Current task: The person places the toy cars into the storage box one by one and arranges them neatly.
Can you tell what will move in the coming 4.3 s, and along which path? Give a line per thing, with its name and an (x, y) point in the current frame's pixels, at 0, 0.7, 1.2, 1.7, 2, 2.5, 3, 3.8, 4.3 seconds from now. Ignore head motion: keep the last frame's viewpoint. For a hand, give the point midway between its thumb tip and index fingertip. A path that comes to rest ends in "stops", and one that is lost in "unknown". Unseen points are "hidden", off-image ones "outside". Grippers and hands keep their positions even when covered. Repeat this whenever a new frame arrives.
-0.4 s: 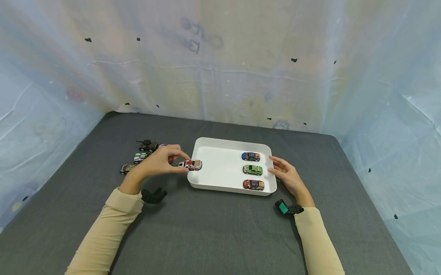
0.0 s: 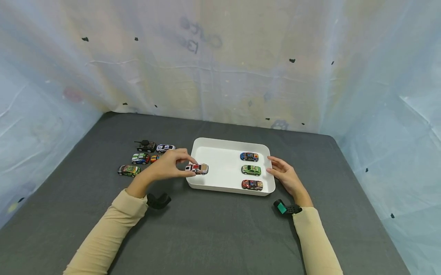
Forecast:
red and white toy car: (197, 169) (215, 175) (223, 179) (226, 181) stops
left hand: (193, 171) (211, 177) (220, 180) (224, 181) (222, 183) (221, 183) (222, 181) (208, 166) (197, 159)

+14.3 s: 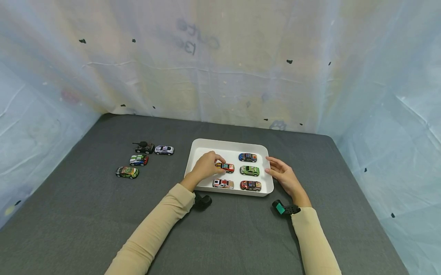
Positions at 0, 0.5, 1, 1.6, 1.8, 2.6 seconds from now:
left hand: (223, 169) (223, 168) (222, 166) (213, 159) (209, 157) (190, 149)

